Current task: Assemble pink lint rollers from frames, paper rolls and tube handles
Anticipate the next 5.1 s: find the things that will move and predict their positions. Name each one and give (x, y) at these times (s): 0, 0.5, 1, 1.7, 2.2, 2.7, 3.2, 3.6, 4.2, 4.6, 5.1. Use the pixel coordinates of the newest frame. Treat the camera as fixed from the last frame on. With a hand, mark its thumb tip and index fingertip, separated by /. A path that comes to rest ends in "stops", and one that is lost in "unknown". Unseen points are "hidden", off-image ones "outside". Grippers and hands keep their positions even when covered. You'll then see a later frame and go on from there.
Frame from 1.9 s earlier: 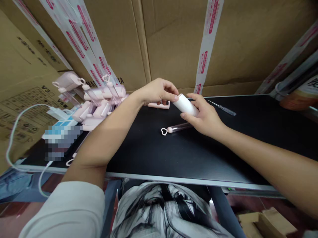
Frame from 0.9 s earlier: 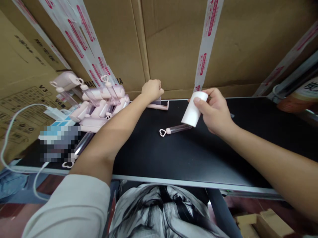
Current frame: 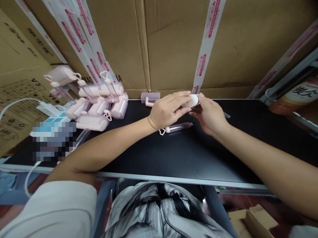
white paper roll: (192, 100) (203, 95) (199, 96) (190, 106) (189, 108) (185, 115) (184, 125) (178, 130) (188, 114) (189, 112) (187, 112)
pink roller frame: (149, 103) (149, 103) (164, 106) (155, 103) (162, 101) (168, 105) (178, 112) (172, 120) (175, 114) (178, 109) (177, 109)
round pink roll end plug: hidden (205, 92) (211, 94) (210, 101) (208, 97) hidden hidden hidden hidden hidden hidden
left hand: (189, 109)/(192, 101) (164, 98)/(169, 96) (163, 113)/(161, 113) (170, 95)/(157, 101) (168, 94)/(160, 80) unknown
right hand: (199, 92)/(194, 101) (199, 96)/(199, 95) (208, 93)/(192, 96) (213, 93)/(179, 104) (209, 89)/(175, 110) (196, 94)/(170, 115) (188, 105)/(169, 116) (180, 117)/(172, 125) (178, 122)/(178, 103) (178, 122)/(184, 95) (176, 123)/(182, 96)

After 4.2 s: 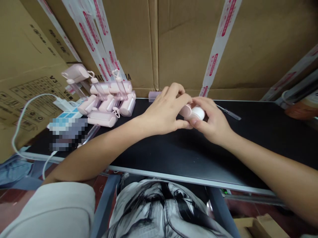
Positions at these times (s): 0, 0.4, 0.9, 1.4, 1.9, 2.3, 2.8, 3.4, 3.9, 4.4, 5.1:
white paper roll: (198, 113) (199, 111) (196, 111) (199, 105) (202, 93) (213, 84) (212, 93) (207, 100) (204, 102) (205, 107) (205, 109)
pink roller frame: (186, 112) (188, 107) (187, 107) (189, 108) (192, 98) (205, 89) (200, 99) (196, 102) (194, 105) (193, 109) (195, 110)
translucent purple tube handle: (188, 127) (188, 127) (188, 127) (188, 127) (188, 127) (186, 119) (172, 111) (173, 115) (170, 119) (171, 119) (169, 121)
pink heart-loop handle cap: (171, 129) (171, 129) (171, 129) (171, 129) (171, 129) hidden hidden hidden (151, 129) hidden hidden
left hand: (189, 125)/(193, 105) (185, 120)/(189, 107) (183, 117)/(181, 112) (189, 117)/(188, 99) (170, 98)/(170, 100) (178, 122)/(177, 118) (167, 119)/(168, 110) (168, 120)/(170, 120) (170, 116)/(170, 127) (172, 119)/(169, 128) (170, 120)/(161, 133)
right hand: (187, 121)/(187, 102) (186, 121)/(193, 94) (184, 122)/(192, 95) (194, 113)/(195, 95) (198, 103)/(202, 94) (214, 90)/(203, 99) (199, 111)/(194, 107) (195, 114)/(193, 107) (193, 117)/(192, 107) (191, 118)/(190, 115) (191, 120)/(190, 119)

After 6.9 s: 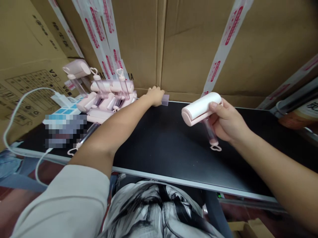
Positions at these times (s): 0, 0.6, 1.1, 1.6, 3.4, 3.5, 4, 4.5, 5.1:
white paper roll: (203, 105) (191, 111) (187, 115) (186, 114) hidden hidden hidden hidden hidden
pink roller frame: (199, 118) (193, 120) (190, 123) (188, 123) (139, 102) stops
translucent purple tube handle: (210, 131) (204, 135) (203, 138) (201, 139) (139, 85) stops
translucent purple roller cover: (163, 99) (182, 105) (182, 107) (185, 113) (139, 107) stops
pink heart-loop handle cap: (215, 146) (215, 151) (218, 153) (214, 154) (138, 70) stops
left hand: (161, 103)/(163, 94) (188, 107)/(182, 107) (188, 107)/(181, 107) (192, 117)/(184, 115) (162, 107)/(161, 89) (165, 118)/(166, 103) (165, 133)/(161, 120) stops
right hand: (206, 104)/(208, 102) (191, 120)/(200, 95) (189, 123)/(197, 95) (188, 121)/(195, 98) unknown

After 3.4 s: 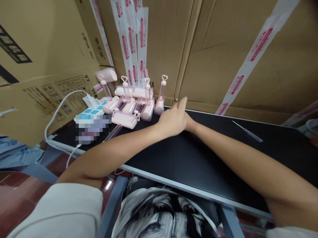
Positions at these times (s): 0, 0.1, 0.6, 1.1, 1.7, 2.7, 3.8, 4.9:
pink roller frame: (159, 108) (159, 108) (159, 108) (159, 108) (159, 108) (159, 108) (180, 126) (181, 128)
translucent purple tube handle: (162, 93) (162, 93) (162, 93) (162, 93) (162, 93) (162, 93) (199, 140) (201, 150)
translucent purple roller cover: (158, 112) (158, 112) (158, 112) (158, 112) (158, 112) (158, 112) (179, 121) (180, 124)
pink heart-loop handle cap: (164, 80) (164, 80) (164, 80) (164, 80) (164, 80) (164, 80) (211, 146) (229, 130)
left hand: (184, 114)/(184, 97) (186, 125)/(187, 111) (184, 140)/(179, 127) (185, 139)/(179, 126) (186, 141)/(180, 126) (180, 127)/(174, 120) (207, 147)/(201, 140) (203, 158)/(203, 148)

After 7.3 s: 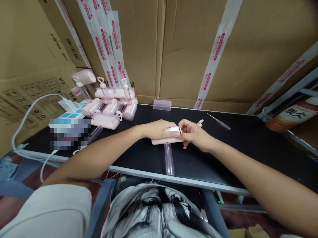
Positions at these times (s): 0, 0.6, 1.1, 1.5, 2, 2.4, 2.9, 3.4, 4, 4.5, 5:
white paper roll: (172, 130) (175, 127) (166, 120) (171, 124) (177, 122) (179, 117) (173, 123) (174, 123) (173, 124) (173, 124) (157, 109)
pink roller frame: (167, 141) (172, 140) (173, 137) (170, 139) stops
translucent purple tube handle: (169, 159) (173, 159) (182, 153) stops
round pink roll end plug: hidden hidden hidden hidden (165, 122) (166, 117) (161, 121) (161, 110) (162, 98) (162, 99) (161, 101)
round pink roll end plug: hidden hidden hidden hidden (189, 121) (192, 117) (186, 122) (182, 123) (167, 98) (168, 100) (168, 101)
left hand: (179, 134)/(175, 134) (183, 132)/(180, 130) (168, 117)/(168, 116) (170, 133)/(170, 120) (169, 127)/(168, 120) (172, 120)/(166, 114) (160, 124)/(162, 119) (176, 128)/(179, 122) (162, 101)/(162, 100) (167, 103)/(167, 101) (156, 107)/(157, 99)
right hand: (175, 138)/(181, 130) (181, 133)/(185, 129) (182, 128)/(185, 128) (176, 129)/(178, 121) (183, 120)/(190, 118) (188, 115)/(195, 115) (181, 124)/(184, 121) (177, 126)/(187, 128) (168, 100)/(169, 99) (170, 98)/(171, 97) (188, 119)/(188, 117)

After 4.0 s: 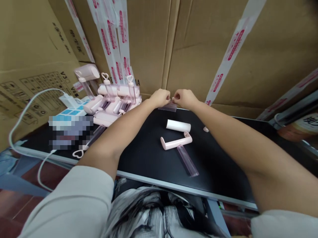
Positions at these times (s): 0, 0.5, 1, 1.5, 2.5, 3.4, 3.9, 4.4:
white paper roll: (178, 126) (178, 126) (163, 109) (156, 100) stops
pink roller frame: (177, 142) (177, 142) (177, 142) (177, 142) (166, 140) (162, 133) (177, 124) (173, 130)
translucent purple tube handle: (187, 161) (187, 161) (187, 161) (187, 161) (182, 152) (176, 145) (185, 127) hidden
pink heart-loop handle cap: (206, 130) (206, 130) (206, 130) (206, 130) (198, 121) (173, 100) (175, 99) (175, 99)
left hand: (168, 101)/(168, 101) (174, 103)/(173, 101) (163, 107)/(163, 99) (160, 99)/(155, 87) (176, 139)/(166, 138) (174, 131)/(165, 127) (180, 117)/(173, 125) (175, 114)/(170, 130)
right hand: (175, 100)/(175, 100) (177, 99)/(178, 97) (198, 123)/(197, 120) (204, 121)/(205, 120) (195, 119)/(198, 122) (173, 100)/(176, 103) (173, 127)/(177, 128) (224, 125)/(228, 128)

